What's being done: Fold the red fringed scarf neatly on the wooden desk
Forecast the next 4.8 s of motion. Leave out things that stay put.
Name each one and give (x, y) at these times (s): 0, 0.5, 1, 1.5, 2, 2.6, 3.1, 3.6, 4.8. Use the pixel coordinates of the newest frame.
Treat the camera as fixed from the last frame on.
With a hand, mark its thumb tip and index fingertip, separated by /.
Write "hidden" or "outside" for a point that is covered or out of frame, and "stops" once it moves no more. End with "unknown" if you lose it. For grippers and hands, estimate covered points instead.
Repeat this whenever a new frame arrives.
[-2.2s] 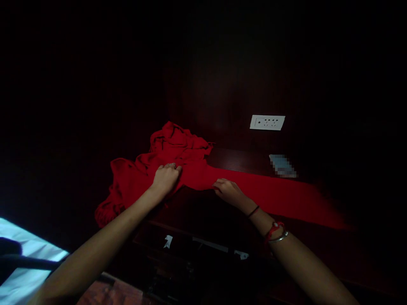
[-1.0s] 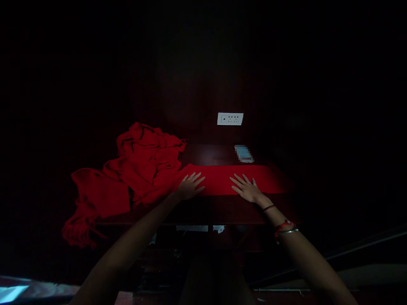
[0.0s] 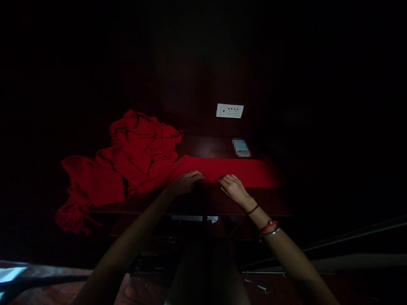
left hand: (192, 183)/(205, 179) (202, 182)/(204, 182) (203, 184)/(203, 186) (206, 175)/(206, 167) (204, 176)/(201, 167) (205, 176)/(204, 166) (203, 174)/(199, 165) (204, 173)/(201, 164) (193, 166)/(195, 159)
right hand: (220, 185)/(217, 182) (220, 183)/(217, 181) (219, 186)/(219, 187) (212, 179)/(214, 169) unknown

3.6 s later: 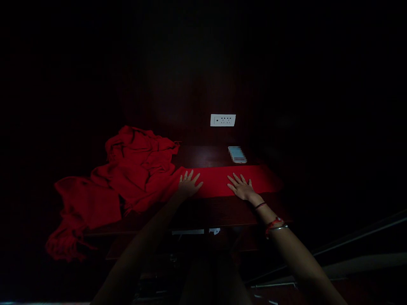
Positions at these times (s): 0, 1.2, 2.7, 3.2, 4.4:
red fringed scarf: (186, 180) (190, 184) (185, 184) (181, 184) (181, 187)
left hand: (202, 183)/(199, 174) (190, 177)/(192, 170) (183, 198)/(187, 190) (181, 197)/(181, 197) (176, 199)/(182, 198)
right hand: (226, 184)/(226, 177) (217, 185)/(216, 175) (203, 200)/(200, 200) (196, 200)/(196, 196) (202, 197)/(201, 197)

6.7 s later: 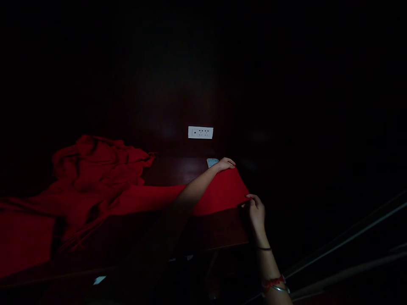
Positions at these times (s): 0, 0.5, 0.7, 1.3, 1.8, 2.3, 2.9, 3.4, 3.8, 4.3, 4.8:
red fringed scarf: (203, 197) (204, 197) (199, 198) (170, 199) (163, 187) (163, 197) (164, 199) (164, 200) (166, 200) (165, 198) (163, 202)
left hand: (234, 167)/(235, 165) (234, 178)/(237, 174) (222, 181)/(224, 174) (147, 211)/(155, 197) (93, 171)/(102, 155) (82, 170)/(95, 158) (189, 209)/(194, 201) (199, 221)/(196, 209) (195, 207)/(196, 205) (144, 203)/(150, 201) (140, 217)/(147, 212)
right hand: (251, 198)/(245, 196) (249, 201)/(247, 196) (251, 199)/(247, 195) (196, 213)/(193, 208) (215, 195)/(212, 193) (211, 202)/(205, 195) (209, 205)/(206, 205) (209, 210)/(206, 210) (211, 206)/(209, 206) (211, 209)/(209, 209) (210, 212)/(208, 212)

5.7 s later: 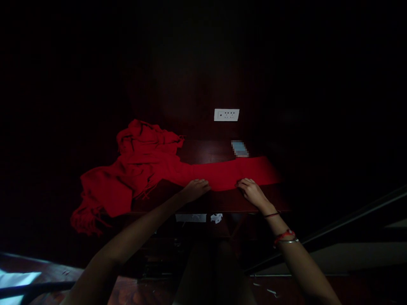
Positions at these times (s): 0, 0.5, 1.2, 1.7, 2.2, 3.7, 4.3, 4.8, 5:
red fringed scarf: (198, 174) (199, 174) (200, 176) (200, 174) (202, 173) (201, 171) (201, 170) (190, 169) (190, 174)
left hand: (205, 190)/(209, 189) (204, 191)/(210, 190) (206, 182)/(207, 171) (206, 176)/(207, 167) (201, 188)/(204, 183) (197, 177)/(197, 177) (184, 177)/(189, 174) (139, 158)/(143, 152) (133, 168)/(140, 168)
right hand: (241, 187)/(235, 187) (240, 188)/(236, 188) (228, 188)/(225, 179) (221, 180)/(220, 172) (224, 179)/(223, 173) (209, 183)/(209, 182) (214, 179)/(214, 180) (223, 173)/(221, 175) (224, 176)/(222, 178)

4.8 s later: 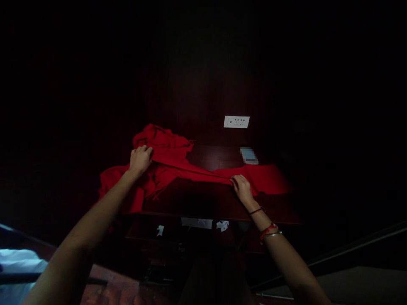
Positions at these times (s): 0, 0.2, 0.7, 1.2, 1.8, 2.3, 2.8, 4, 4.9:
red fringed scarf: (198, 174) (199, 178) (196, 180) (199, 184) (203, 181) (204, 183) (205, 186) (207, 180) (206, 180)
left hand: (152, 160)/(156, 155) (146, 169)/(152, 170) (101, 139)/(96, 136) (188, 188)/(195, 174) (203, 193)/(205, 194) (203, 179)/(203, 180) (193, 201)/(202, 200) (194, 171)/(192, 168) (183, 187)/(190, 185)
right hand: (231, 179)/(229, 181) (232, 183)/(230, 184) (234, 186)/(232, 188) (234, 186)/(232, 187) (233, 188)/(230, 189) (235, 186)/(231, 185) (234, 199)/(228, 199) (237, 187)/(237, 178) (225, 190)/(222, 182)

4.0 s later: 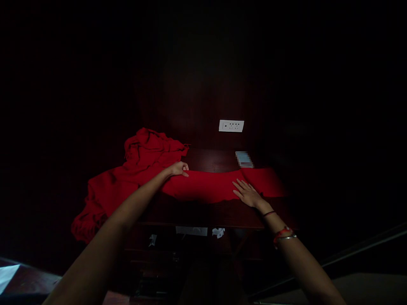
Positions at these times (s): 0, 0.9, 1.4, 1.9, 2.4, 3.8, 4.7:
left hand: (189, 176)/(187, 173) (177, 194)/(184, 191) (182, 180)/(181, 182) (179, 176)/(181, 177) (188, 195)/(190, 193) (193, 195)/(196, 195) (197, 191)/(201, 189)
right hand: (233, 192)/(232, 183) (220, 196)/(217, 187) (207, 198)/(206, 193) (208, 193)/(204, 191) (210, 192)/(204, 185) (222, 197)/(216, 194) (219, 193)/(215, 191)

